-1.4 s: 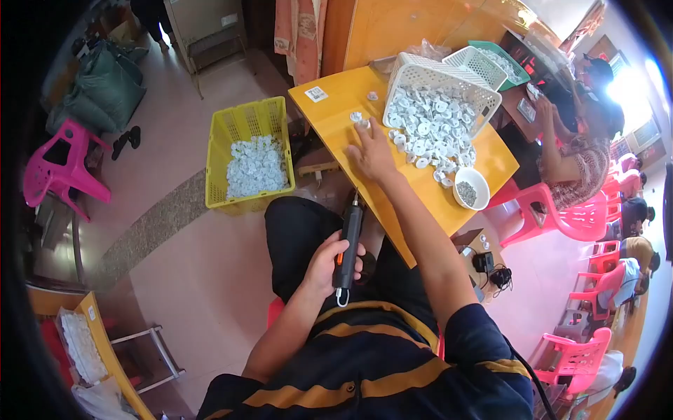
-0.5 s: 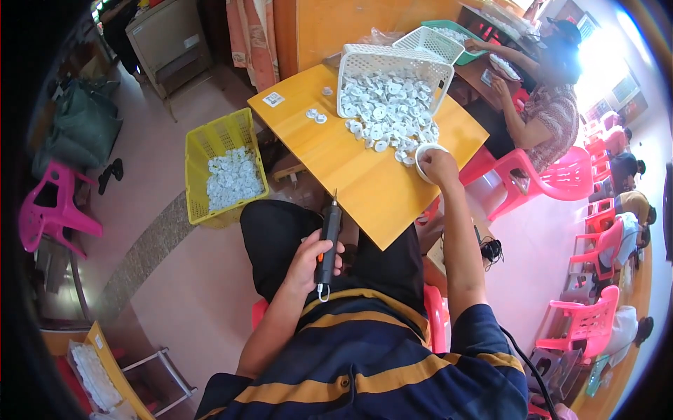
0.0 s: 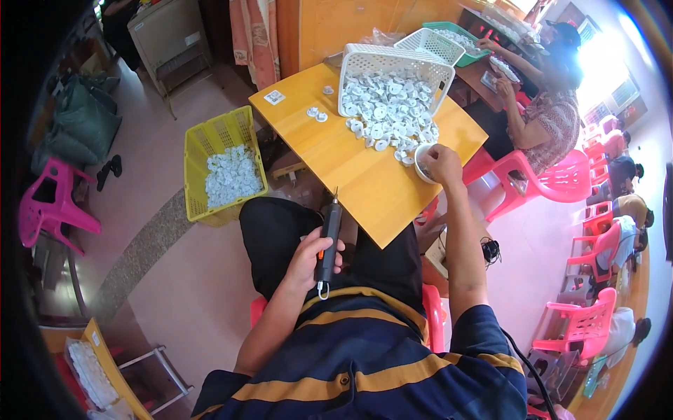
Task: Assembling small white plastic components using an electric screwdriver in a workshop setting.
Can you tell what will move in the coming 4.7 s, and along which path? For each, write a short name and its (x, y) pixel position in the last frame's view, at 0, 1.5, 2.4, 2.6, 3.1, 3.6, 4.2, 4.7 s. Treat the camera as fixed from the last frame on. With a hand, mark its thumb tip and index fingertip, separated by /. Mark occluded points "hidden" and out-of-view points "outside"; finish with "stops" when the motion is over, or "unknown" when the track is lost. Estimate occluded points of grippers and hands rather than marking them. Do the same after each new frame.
round white plastic component: hidden hidden hidden hidden hidden (367, 139) (374, 149) (366, 161)
tiny metal screw: hidden (359, 191) (367, 202) (366, 198) (350, 182) (341, 181) stops
right hand: (424, 157)/(429, 157) (363, 184)/(361, 181) (370, 196)/(367, 185) (368, 194)/(365, 184) (368, 165)/(367, 156) (369, 143)/(372, 136) (375, 147)/(374, 143) (369, 163)/(366, 158)

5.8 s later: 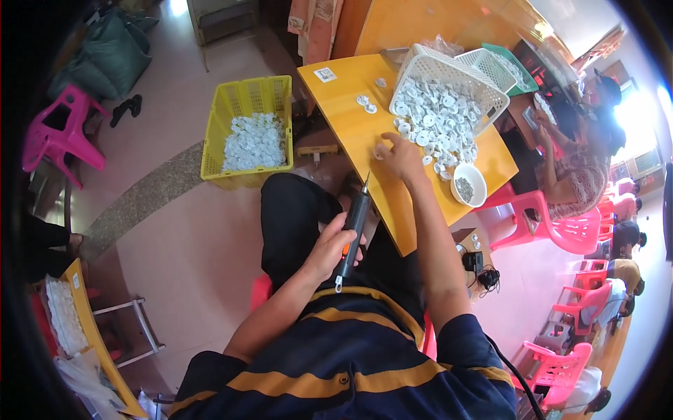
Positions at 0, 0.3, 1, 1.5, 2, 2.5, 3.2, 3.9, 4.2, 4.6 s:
round white plastic component: (370, 108) (370, 106) (378, 77) (373, 102) (368, 125) stops
round white plastic component: (381, 82) (381, 82) (381, 82) (381, 82) (381, 82) hidden hidden (356, 87) (356, 98) (356, 113)
right hand: (381, 144)/(385, 139) (369, 111)/(373, 97) (384, 80)/(374, 72) (386, 91)/(373, 82) (368, 110)/(366, 102) (375, 91)/(377, 81) (373, 91)/(374, 85) (356, 85)/(352, 80) (356, 105)/(355, 102) (354, 113)/(364, 107)

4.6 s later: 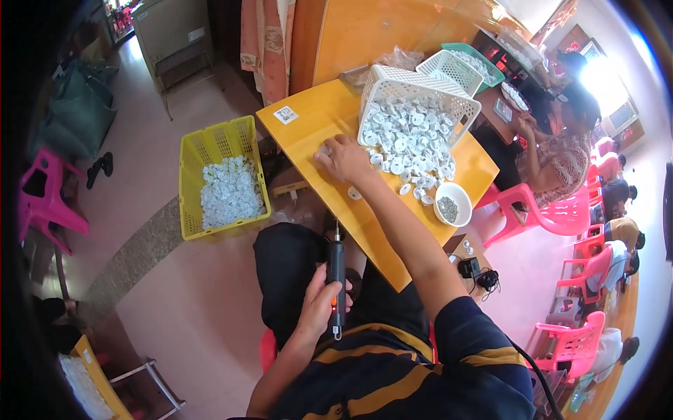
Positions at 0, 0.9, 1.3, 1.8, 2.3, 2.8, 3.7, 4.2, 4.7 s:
black electric screwdriver: (336, 283) (340, 283) (343, 282) (343, 281) (341, 286) (342, 286) (347, 285) (361, 294) (362, 297)
handful of white plastic components: hidden hidden (326, 154) (327, 146) (242, 139) hidden hidden hidden hidden
round white plastic component: hidden hidden hidden hidden hidden hidden (384, 201) (395, 226) (388, 229)
tiny metal screw: hidden hidden hidden hidden hidden (344, 220) (356, 220) (380, 239) (382, 240)
left hand: (337, 283)/(338, 262) (342, 283)/(344, 263) (347, 282)/(347, 262) (347, 281)/(348, 267) (346, 284)/(342, 259) (345, 285)/(346, 265) (351, 287)/(353, 270) (366, 297)/(367, 274) (368, 299)/(370, 277)
right hand: (321, 151)/(330, 142) (330, 184)/(348, 148) (322, 157)/(326, 153) (317, 148)/(323, 140) (239, 120)/(244, 120) (350, 146)/(353, 140) (380, 203)/(383, 196) (391, 226)/(389, 218) (387, 229)/(383, 221)

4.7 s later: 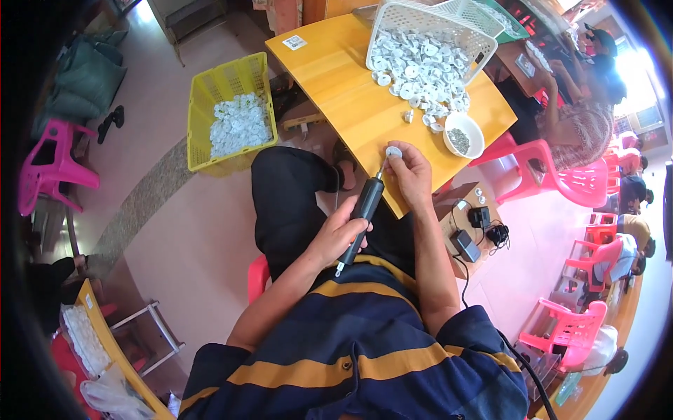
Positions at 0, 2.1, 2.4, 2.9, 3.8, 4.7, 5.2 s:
black electric screwdriver: (360, 220) (358, 221) (358, 222) (357, 221) (357, 220) (359, 220) (339, 203)
left hand: (366, 222)/(370, 201) (362, 222)/(369, 200) (362, 220)/(370, 202) (358, 217)/(369, 199) (360, 218)/(369, 197) (358, 215)/(371, 200) (333, 194)/(348, 187)
right hand: (392, 153)/(389, 145) (388, 157)/(385, 151) (388, 158)/(384, 150) (387, 157)/(382, 151) (386, 158)/(381, 153) (386, 159)/(381, 152) (362, 149)/(368, 123)

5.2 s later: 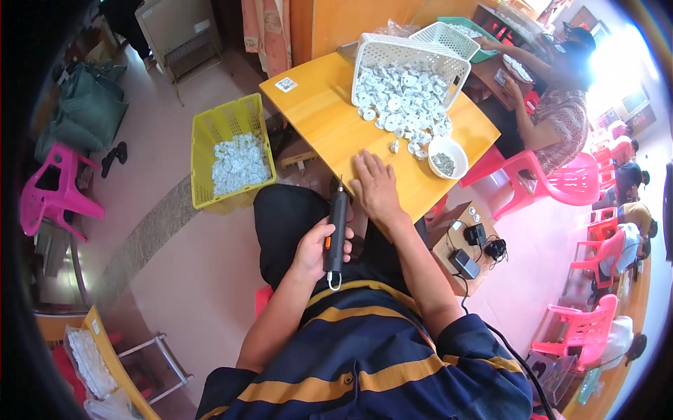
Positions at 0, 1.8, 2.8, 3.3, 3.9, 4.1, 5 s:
black electric screwdriver: (336, 233) (344, 237) (354, 243) (355, 244) (356, 246) (349, 241) (348, 239)
left hand: (331, 225)/(344, 218) (342, 233)/(351, 219) (358, 247)/(363, 224) (358, 246)/(363, 223) (359, 248)/(364, 226) (354, 241)/(358, 220) unknown
right hand: (355, 182)/(359, 157) (441, 149)/(442, 149) (379, 172)/(375, 172) (377, 177)/(376, 169) (377, 186)/(373, 179) (384, 166)/(381, 156) (385, 158)/(385, 156)

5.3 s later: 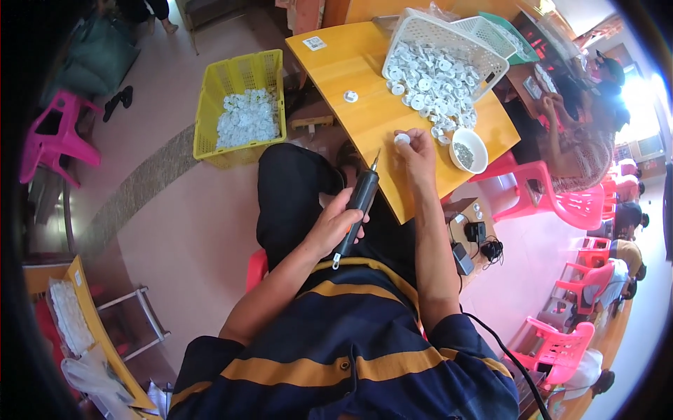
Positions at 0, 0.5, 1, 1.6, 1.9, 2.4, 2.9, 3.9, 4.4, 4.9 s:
round white plastic component: (402, 140) (393, 145) (387, 149) (386, 150) (386, 150) (384, 153) (384, 153) (383, 154) (383, 154) (397, 146)
right hand: (399, 139)/(404, 134) (390, 146)/(387, 137) (384, 147)/(380, 143) (384, 148)/(380, 142) stops

